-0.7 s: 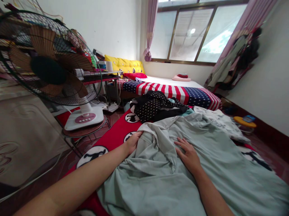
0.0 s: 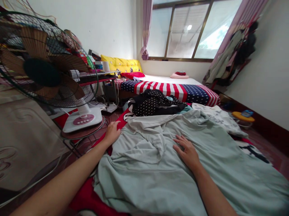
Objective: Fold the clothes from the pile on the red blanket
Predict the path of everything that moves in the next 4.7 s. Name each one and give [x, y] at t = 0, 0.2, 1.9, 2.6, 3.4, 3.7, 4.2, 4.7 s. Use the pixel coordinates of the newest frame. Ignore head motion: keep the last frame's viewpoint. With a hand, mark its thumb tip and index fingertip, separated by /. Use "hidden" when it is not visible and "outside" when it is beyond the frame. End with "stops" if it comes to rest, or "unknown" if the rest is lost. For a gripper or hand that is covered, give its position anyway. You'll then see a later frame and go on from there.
pale green jacket: [181, 162] [181, 163] [176, 161] [174, 161] [173, 160] [168, 159] [166, 152] [168, 152]
left hand: [120, 129]/[122, 122] [124, 130]/[120, 124] [133, 105]/[133, 104] [128, 138]/[124, 136] [127, 136]/[126, 137] [112, 157]/[108, 153] [159, 151]/[159, 151] [164, 161]/[165, 159]

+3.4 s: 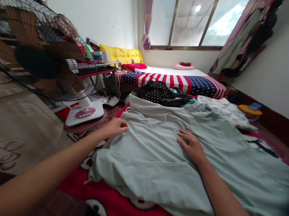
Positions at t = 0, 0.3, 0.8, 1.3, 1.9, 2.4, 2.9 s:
pale green jacket: [176, 153] [171, 152] [169, 146] [171, 146] [174, 149] stops
left hand: [129, 129]/[128, 130] [114, 149]/[110, 146] [162, 145]/[162, 144] [167, 154]/[167, 152] [158, 123]/[155, 118] [163, 132]/[165, 124] [160, 140]/[161, 128]
right hand: [178, 139]/[176, 134] [178, 139]/[176, 135] [181, 137]/[180, 132] [179, 138]/[178, 130] [192, 128]/[196, 122] [192, 128]/[196, 123] [193, 143]/[195, 136]

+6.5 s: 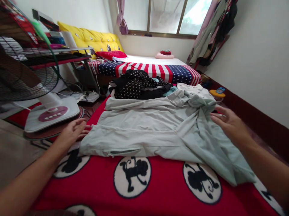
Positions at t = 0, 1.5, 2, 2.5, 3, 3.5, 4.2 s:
pale green jacket: [160, 127] [152, 121] [153, 125] [163, 127] [161, 127] [162, 124] [165, 123]
left hand: [86, 121]/[89, 119] [213, 142]/[218, 144] [209, 141]/[219, 135] [159, 147]/[163, 136] [112, 128]/[112, 128] [137, 142]/[141, 131] [127, 136]/[132, 129]
right hand: [210, 116]/[214, 108] [246, 176]/[236, 171] [246, 173]/[246, 171] [206, 156]/[202, 152] [171, 132]/[175, 132] [156, 142]/[152, 134] [156, 146]/[151, 133]

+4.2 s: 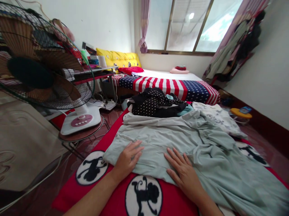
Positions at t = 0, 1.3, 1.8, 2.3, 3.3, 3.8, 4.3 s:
pale green jacket: [178, 147] [170, 149] [171, 149] [174, 148] [173, 147] [170, 150] [168, 151]
left hand: [140, 154]/[145, 147] [185, 173]/[192, 163] [185, 173]/[192, 163] [168, 146]/[166, 137] [159, 99]/[156, 93] unknown
right hand: [168, 170]/[163, 155] [214, 138]/[214, 131] unknown

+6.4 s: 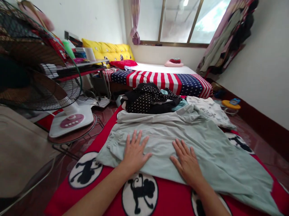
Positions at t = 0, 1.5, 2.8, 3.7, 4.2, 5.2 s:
pale green jacket: [169, 144] [169, 144] [167, 151] [167, 152] [170, 155] [176, 155]
left hand: [151, 154]/[149, 138] [158, 127]/[160, 128] [156, 125]/[160, 124] [156, 127]/[158, 128] [157, 130]/[160, 130] [120, 118]/[125, 118]
right hand: [172, 156]/[173, 142] [194, 118]/[191, 116] [228, 179]/[221, 172] [212, 147]/[211, 148] [203, 142]/[204, 134] [202, 144]/[194, 141]

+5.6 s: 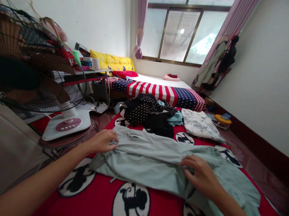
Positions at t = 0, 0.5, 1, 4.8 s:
pale green jacket: [167, 165] [168, 163] [160, 164] [164, 164]
left hand: [117, 144]/[119, 145] [138, 140]/[136, 129] [143, 147]/[147, 141] unknown
right hand: [185, 167]/[179, 166] [160, 151]/[161, 140] [173, 161]/[170, 152] [177, 156]/[174, 154]

